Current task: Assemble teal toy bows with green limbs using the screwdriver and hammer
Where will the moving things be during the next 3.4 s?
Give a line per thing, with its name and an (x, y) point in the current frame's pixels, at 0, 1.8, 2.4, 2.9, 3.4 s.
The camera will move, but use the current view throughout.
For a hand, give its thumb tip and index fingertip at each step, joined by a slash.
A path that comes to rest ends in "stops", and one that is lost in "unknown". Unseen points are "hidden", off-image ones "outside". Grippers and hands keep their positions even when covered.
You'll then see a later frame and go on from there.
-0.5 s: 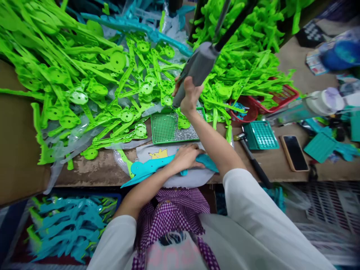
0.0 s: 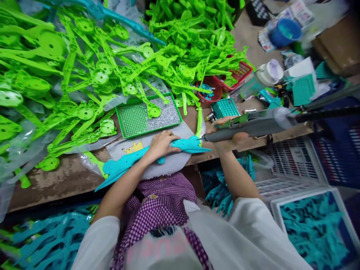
grey electric screwdriver: (253, 125) (227, 106) (146, 71) (132, 68) (135, 69)
right hand: (247, 139)/(215, 126) (193, 112)/(192, 113) (136, 77)/(135, 86) (123, 73)/(124, 84) (124, 72)/(124, 82)

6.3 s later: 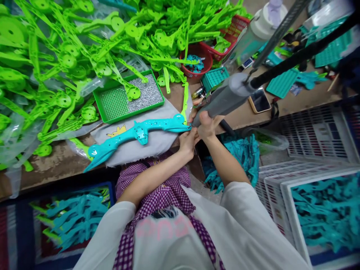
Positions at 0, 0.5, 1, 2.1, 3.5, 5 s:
grey electric screwdriver: hidden hidden (149, 56) (26, 42) stops
teal toy bow with green limbs: (141, 131) (140, 131) (138, 134) (137, 141) (135, 141) (130, 125)
left hand: (197, 127)/(198, 129) (199, 130)/(196, 132) (158, 159)/(159, 154) (50, 187)/(65, 176) (50, 180)/(64, 170) (178, 121)/(174, 120)

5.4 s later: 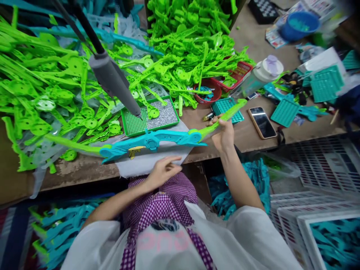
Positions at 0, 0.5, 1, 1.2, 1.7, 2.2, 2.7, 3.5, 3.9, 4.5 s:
teal toy bow with green limbs: (151, 140) (153, 146) (152, 145) (151, 152) (154, 149) stops
left hand: (178, 162)/(178, 157) (132, 156)/(133, 149) (131, 156)/(132, 149) (131, 162)/(132, 157) (138, 161)/(136, 154) stops
right hand: (219, 119)/(221, 118) (203, 141)/(205, 142) (188, 140)/(185, 133) (185, 141)/(182, 137) (220, 93)/(218, 93) (211, 86)/(208, 90) (209, 86)/(206, 89) (174, 136)/(174, 136) (170, 138)/(170, 140) (165, 124)/(167, 116)

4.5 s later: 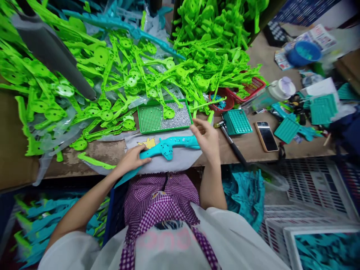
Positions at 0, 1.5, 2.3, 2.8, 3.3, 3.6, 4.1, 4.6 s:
teal toy bow with green limbs: (165, 148) (165, 153) (156, 159) (156, 157) (157, 158) (157, 156) (161, 147) (163, 153)
left hand: (150, 159)/(148, 152) (63, 181)/(72, 164) (58, 163)/(87, 152) (93, 159)/(90, 159) (96, 161)/(93, 161) (91, 160)/(91, 158) (93, 154)/(91, 155) (88, 159)/(83, 165)
right hand: (187, 125)/(188, 118) (171, 151)/(169, 147) (162, 150)/(161, 150) (160, 150)/(161, 153) (163, 147)/(162, 142) (201, 141)/(205, 134) unknown

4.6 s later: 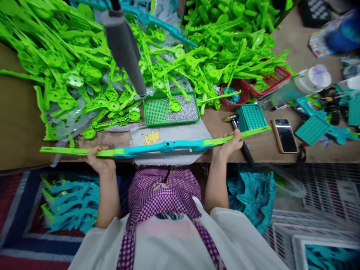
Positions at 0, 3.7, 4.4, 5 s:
teal toy bow with green limbs: (167, 146) (158, 144) (154, 153) (166, 144)
left hand: (97, 146)/(93, 152) (77, 142)/(85, 144) (71, 149)/(79, 151) (104, 146)/(93, 149)
right hand: (246, 132)/(234, 133) (202, 147)/(200, 140) (215, 141)/(210, 139) (237, 126)/(234, 135)

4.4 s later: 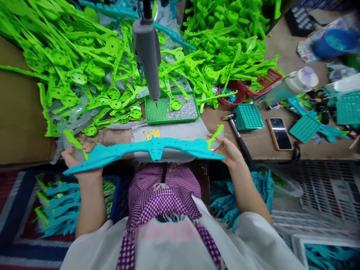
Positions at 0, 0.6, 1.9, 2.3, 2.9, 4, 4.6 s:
teal toy bow with green limbs: (155, 148) (167, 139) (166, 140) (166, 141) (167, 141) (169, 144) (170, 143)
small black-handled hammer: (240, 140) (240, 140) (240, 140) (240, 140) (240, 140) (244, 130) (216, 150)
left hand: (74, 143)/(81, 145) (106, 142)/(95, 144) (108, 142)/(97, 139) (109, 137)/(96, 139) (107, 164)/(95, 162) (165, 157)/(172, 147) (165, 154)/(173, 146)
right hand: (214, 137)/(209, 136) (235, 122)/(232, 131) (226, 124)/(224, 129) (221, 127)/(222, 131) (225, 140)/(232, 136) (243, 132)/(242, 132) (220, 153)/(217, 156)

